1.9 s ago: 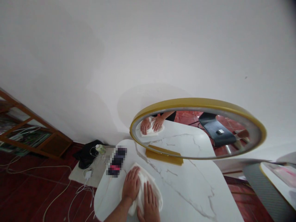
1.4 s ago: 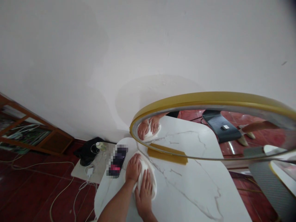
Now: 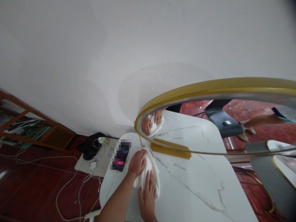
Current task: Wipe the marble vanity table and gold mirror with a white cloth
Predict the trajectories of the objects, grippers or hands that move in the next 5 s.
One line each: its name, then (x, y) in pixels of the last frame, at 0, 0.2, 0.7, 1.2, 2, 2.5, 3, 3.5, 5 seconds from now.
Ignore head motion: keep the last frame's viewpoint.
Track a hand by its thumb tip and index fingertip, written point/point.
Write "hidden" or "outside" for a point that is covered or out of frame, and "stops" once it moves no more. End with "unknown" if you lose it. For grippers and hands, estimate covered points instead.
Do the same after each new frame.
white cloth: (147, 173) (146, 169) (144, 155) (143, 156) (154, 198) (136, 200) (152, 202) (141, 201) (153, 172)
left hand: (144, 159)/(148, 152) (144, 157)/(147, 150) (143, 143)/(145, 139) (143, 144)/(145, 139) (148, 186)/(151, 174) (127, 191)/(130, 178) (145, 193)/(147, 179) (132, 191)/(136, 177) (146, 165)/(149, 155)
right hand: (141, 187)/(149, 175) (140, 182)/(148, 171) (139, 163)/(148, 153) (141, 164)/(147, 154) (156, 209)/(159, 190) (135, 198)/(135, 181) (152, 201)/(151, 184) (137, 200)/(139, 180) (151, 172)/(152, 158)

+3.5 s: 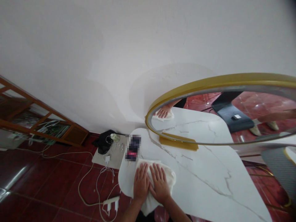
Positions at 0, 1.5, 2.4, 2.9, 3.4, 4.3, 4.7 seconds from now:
white cloth: (154, 184) (162, 161) (189, 190) (188, 168) (187, 164) (219, 201) (219, 193)
left hand: (145, 176)/(148, 165) (156, 155)/(158, 147) (178, 181)/(181, 170) (179, 162)/(181, 154) (179, 158)/(180, 151) (207, 192)/(207, 181) (205, 184)/(206, 174)
right hand: (151, 183)/(151, 168) (161, 161)/(161, 149) (186, 190)/(186, 174) (186, 169)/(186, 156) (185, 165)/(184, 152) unknown

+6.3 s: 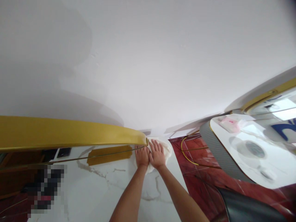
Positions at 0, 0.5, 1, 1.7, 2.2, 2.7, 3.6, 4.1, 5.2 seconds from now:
white cloth: (153, 153) (156, 153) (161, 157) (172, 187) (157, 211) (120, 214) (117, 185) (117, 183) (102, 216)
left hand: (146, 148)/(146, 143) (149, 147)/(149, 140) (155, 150)/(155, 143) (165, 178)/(167, 167) (148, 200)/(152, 187) (111, 208)/(117, 193) (109, 180)/(114, 169) (110, 178)/(114, 167) (94, 213)/(98, 199)
right hand: (151, 153)/(150, 142) (155, 152)/(153, 142) (160, 156)/(158, 145) (172, 185)/(171, 171) (156, 208)/(156, 191) (119, 215)/(118, 197) (118, 185)/(116, 171) (117, 182)/(117, 168) (103, 218)/(101, 201)

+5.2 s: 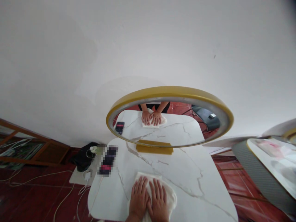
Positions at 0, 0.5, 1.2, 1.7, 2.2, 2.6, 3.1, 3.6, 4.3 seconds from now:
white cloth: (152, 195) (147, 179) (146, 170) (143, 177) (135, 176) (132, 164) (130, 161) (132, 178) (129, 196)
left hand: (144, 191)/(148, 180) (140, 173)/(143, 164) (140, 165)/(143, 157) (136, 171)/(140, 162) (131, 163)/(134, 157) (128, 153)/(130, 148) (128, 151)/(130, 146) (127, 165)/(129, 159) (120, 187)/(120, 179)
right hand: (150, 199)/(150, 183) (145, 180)/(146, 167) (145, 171)/(146, 159) (142, 177)/(143, 165) (129, 184)/(139, 171) (129, 171)/(136, 160) (129, 169)/(135, 157) (134, 191)/(135, 172) (136, 209)/(131, 187)

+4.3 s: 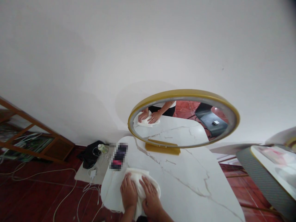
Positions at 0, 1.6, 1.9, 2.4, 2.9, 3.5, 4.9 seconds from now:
white cloth: (140, 190) (176, 168) (223, 155) (214, 113) (221, 117) (217, 113) (212, 109)
left hand: (131, 182)/(131, 174) (171, 158)/(171, 159) (172, 111)/(172, 102) (167, 91)/(164, 98) (166, 90)/(163, 98) (168, 90)/(164, 98) (170, 91)/(167, 97)
right hand: (147, 203)/(141, 182) (173, 170)/(179, 157) (225, 155)/(248, 144) (200, 109)/(209, 85) (215, 110)/(220, 94) (207, 107)/(211, 92) (189, 108)/(192, 91)

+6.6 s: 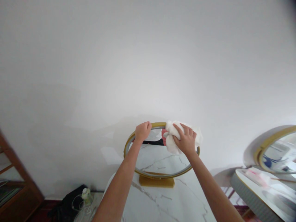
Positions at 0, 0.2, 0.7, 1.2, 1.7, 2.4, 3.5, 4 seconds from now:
white cloth: (181, 136) (181, 137) (171, 134) (185, 139) (169, 133) (166, 133) (151, 138) (149, 149)
left hand: (150, 123)/(149, 128) (150, 123)/(150, 128) (150, 124)/(149, 127) (149, 123)/(149, 128) (148, 124)/(148, 128) (124, 139)/(129, 139) stops
right hand: (174, 134)/(174, 125) (174, 133)/(176, 124) (159, 135)/(157, 124) (179, 135)/(180, 126) (157, 134)/(155, 123) (155, 133)/(153, 124) (143, 142)/(138, 133) (140, 156)/(133, 150)

